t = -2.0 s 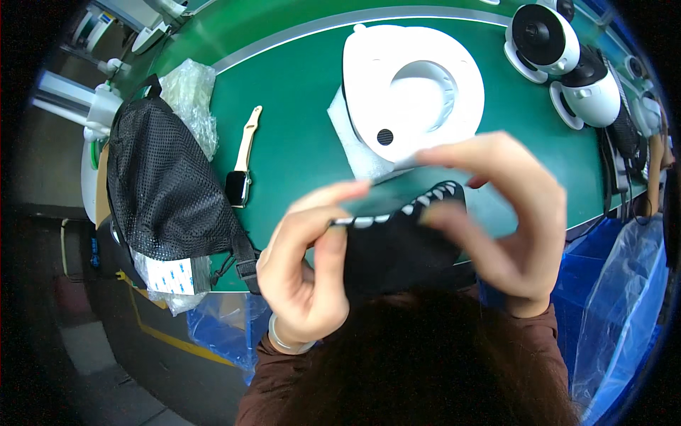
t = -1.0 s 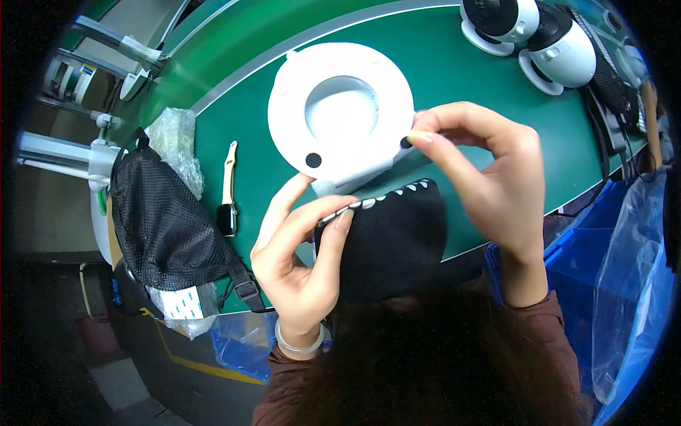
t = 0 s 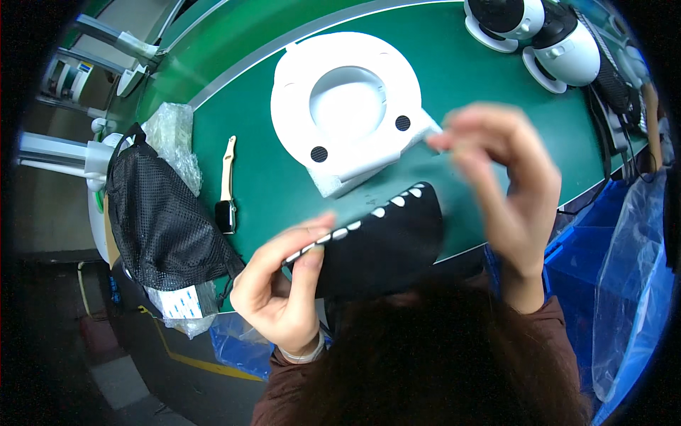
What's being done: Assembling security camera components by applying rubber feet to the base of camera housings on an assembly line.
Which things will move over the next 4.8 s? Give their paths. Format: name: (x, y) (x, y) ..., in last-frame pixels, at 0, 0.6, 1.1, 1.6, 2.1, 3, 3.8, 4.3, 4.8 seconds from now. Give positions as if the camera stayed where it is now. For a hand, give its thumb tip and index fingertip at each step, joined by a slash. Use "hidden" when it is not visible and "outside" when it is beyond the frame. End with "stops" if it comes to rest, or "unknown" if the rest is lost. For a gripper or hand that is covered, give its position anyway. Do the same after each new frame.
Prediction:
black sheet of adhesive rubber feet: (372, 245) (391, 272) (384, 225) (378, 222) (372, 252) (362, 253) (382, 233) (366, 253) (358, 272)
white camera housing with ring base: (347, 105) (347, 105) (348, 104) (344, 103) (345, 102) (345, 102) (343, 108) (391, 59) (239, 14)
round black rubber foot: hidden hidden (410, 61) (384, 63) (385, 62) (385, 62) (385, 62) hidden hidden
left hand: (315, 246)/(313, 230) (359, 250)/(358, 239) (341, 207)/(335, 189) (342, 204)/(338, 187) (331, 256)/(331, 239) (327, 227)/(320, 212) (354, 210)/(347, 193) (341, 243)/(334, 224) (344, 279)/(340, 262)
right hand: (457, 152)/(456, 115) (407, 236)/(412, 231) (424, 60)/(423, 55) (390, 62)/(402, 60) (444, 186)/(435, 143) (414, 197)/(409, 187) (306, 95)/(314, 78) outside (266, 18)/(268, 8)

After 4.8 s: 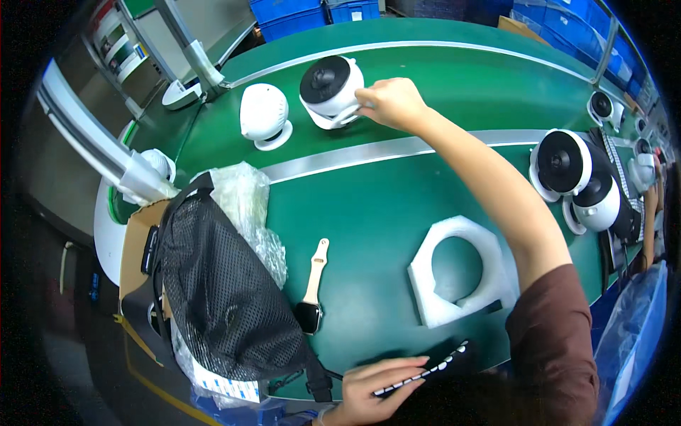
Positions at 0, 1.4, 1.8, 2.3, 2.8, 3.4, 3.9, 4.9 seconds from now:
black sheet of adhesive rubber feet: (431, 375) (433, 379) (443, 376) (448, 386) (451, 380) (464, 361) (462, 359) (458, 366)
white camera housing with ring base: (331, 92) (440, 91) (440, 91) (440, 91) (440, 91) (440, 91) hidden hidden
white camera housing with ring base: (265, 114) (326, 115) (474, 266) (484, 285) stops
left hand: (416, 379)/(419, 368) (418, 378)/(420, 366) (426, 368)/(429, 359) (420, 375)/(425, 360) (427, 365)/(435, 353) (451, 336)/(457, 327) (449, 338)/(455, 329) (433, 360)/(441, 351)
right hand: (363, 113)/(369, 103) (304, 116)/(313, 91) (463, 256)/(472, 245) (485, 361)/(490, 353) (495, 345)/(502, 341) (476, 303)/(478, 292) (477, 309)/(480, 300) (510, 330)/(514, 308)

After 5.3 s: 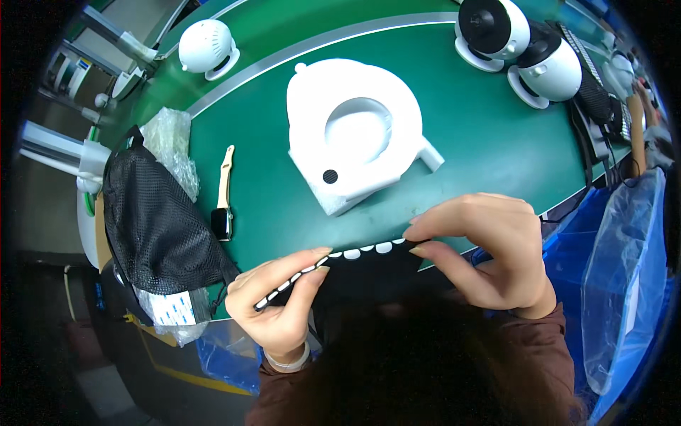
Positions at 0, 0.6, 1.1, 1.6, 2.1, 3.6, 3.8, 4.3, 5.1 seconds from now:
black sheet of adhesive rubber feet: (356, 277) (365, 248) (378, 242) (378, 245) (374, 252) (389, 292) (391, 290) (379, 237) (386, 233)
round black rubber foot: hidden (459, 179) (408, 155) (404, 153) (407, 146) stops
round black rubber foot: hidden hidden hidden hidden hidden hidden hidden (418, 88) (392, 90)
left hand: (320, 269)/(316, 249) (322, 242)/(318, 221) (343, 235)/(344, 215) (345, 234)/(346, 212) (341, 249)/(337, 229) (349, 261)/(351, 258) (348, 264)/(354, 258) (312, 228)/(315, 221) (330, 215)/(333, 205)
right hand: (424, 242)/(424, 225) (463, 188)/(465, 178) (420, 148)/(422, 144) (415, 146)/(419, 142) (442, 156)/(455, 123) (385, 251)/(386, 247) (386, 249)/(388, 247) (437, 88)/(436, 85) (408, 82)/(419, 82)

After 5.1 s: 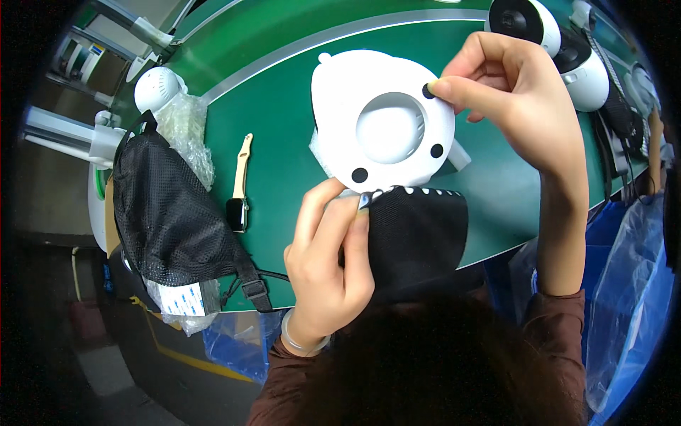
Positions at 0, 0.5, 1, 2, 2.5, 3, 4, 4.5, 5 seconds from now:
black sheet of adhesive rubber feet: (412, 240) (401, 277) (394, 284) (405, 248) (406, 246) (366, 258) (371, 269) (356, 278) (363, 264)
white camera housing with ring base: (382, 120) (386, 123) (386, 123) (379, 121) (381, 118) outside outside stops
white camera housing with ring base: hidden hidden (130, 95) (130, 95) (130, 95) (130, 95) (130, 95) (149, 75) (241, 6)
left hand: (355, 217)/(359, 207) (358, 256)/(363, 244) (356, 253)/(357, 246) (359, 206)/(357, 193) (358, 202)/(356, 189) (309, 246)/(313, 238) (329, 268)/(333, 257) (341, 277)/(335, 264) (316, 262)/(315, 253)
right hand: (447, 84)/(456, 85) (417, 245)/(414, 230) (410, 250)/(413, 247) (376, 100)/(383, 85) (367, 86)/(368, 61) outside (297, 52)/(275, 62) (203, 97)/(196, 80) outside

